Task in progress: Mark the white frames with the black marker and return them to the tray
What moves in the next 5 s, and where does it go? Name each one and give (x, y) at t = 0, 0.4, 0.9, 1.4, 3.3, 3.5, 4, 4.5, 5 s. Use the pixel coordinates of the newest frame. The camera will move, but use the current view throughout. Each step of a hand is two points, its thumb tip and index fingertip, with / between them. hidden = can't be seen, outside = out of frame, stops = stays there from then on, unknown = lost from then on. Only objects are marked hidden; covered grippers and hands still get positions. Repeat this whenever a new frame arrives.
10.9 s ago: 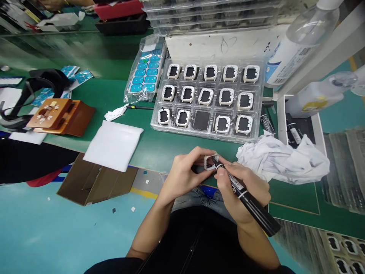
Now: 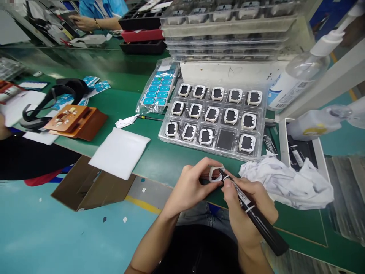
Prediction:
black marker: (254, 212) (251, 217) (254, 216) (263, 218) hidden hidden hidden (271, 223) (264, 220)
white square frame: (216, 174) (216, 175) (218, 176) (218, 176) hidden hidden (225, 139) stops
white square frame: (247, 143) (247, 143) (247, 143) (247, 143) (252, 143) (254, 135) (225, 171) (221, 174) (223, 175)
left hand: (223, 182)/(221, 169) (222, 182)/(222, 170) (224, 182)/(223, 169) (230, 190)/(220, 169) (246, 142)/(254, 129) (252, 147)/(258, 132) (241, 192)/(233, 161) (230, 187)/(225, 166) (228, 184)/(226, 170)

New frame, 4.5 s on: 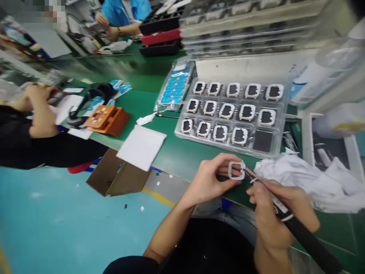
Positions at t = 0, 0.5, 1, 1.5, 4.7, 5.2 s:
black marker: (291, 221) (284, 217) (278, 216) (279, 218) (288, 207) (289, 221)
white square frame: (237, 170) (239, 171) (238, 172) (240, 172) (265, 141) (265, 141)
white square frame: (193, 106) (193, 106) (193, 106) (193, 106) (240, 173) (239, 176)
left hand: (246, 184)/(241, 162) (243, 180)/(241, 166) (239, 179)/(242, 166) (243, 181)/(243, 167) (256, 195)/(247, 163) (244, 185)/(248, 168)
right hand: (256, 182)/(261, 185) (249, 179)/(252, 181) (247, 177)/(250, 181) (249, 178)/(251, 183) (266, 186)/(263, 192) (252, 183)/(257, 186)

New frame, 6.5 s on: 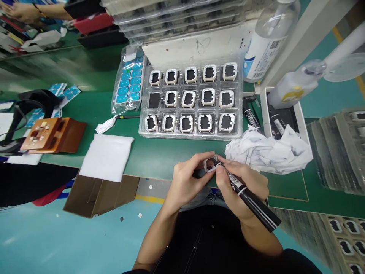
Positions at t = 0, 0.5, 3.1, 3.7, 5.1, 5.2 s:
black marker: (247, 195) (252, 193) (268, 202) (248, 195) (250, 197) (252, 197)
white square frame: (210, 164) (210, 164) (154, 99) stops
white square frame: (171, 99) (171, 99) (212, 162) stops
left hand: (216, 169)/(216, 155) (221, 173)/(214, 153) (215, 177)/(211, 152) (215, 170)/(213, 153) (216, 171)/(213, 154) (217, 172)/(212, 154)
right hand: (218, 166)/(219, 169) (220, 167)/(223, 171) (232, 167)/(238, 176) (218, 167)/(220, 169) (219, 167)/(221, 171) (219, 167)/(221, 172)

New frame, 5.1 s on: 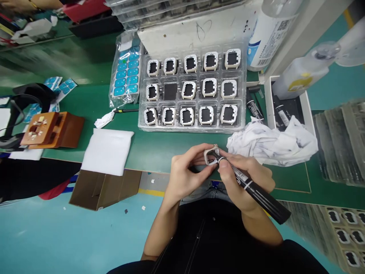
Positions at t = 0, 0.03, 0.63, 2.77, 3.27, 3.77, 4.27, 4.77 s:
black marker: (253, 189) (255, 189) (253, 189) hidden (266, 189) (253, 187) (253, 185) (248, 187)
white square frame: (212, 156) (211, 156) (210, 157) hidden (168, 91) stops
white square frame: (189, 90) (189, 90) (189, 90) (186, 88) (205, 153) (211, 155) stops
left hand: (218, 165)/(214, 147) (218, 165)/(214, 147) (220, 170)/(213, 148) (193, 110)/(190, 73) (220, 167)/(209, 143) (215, 160)/(216, 146) stops

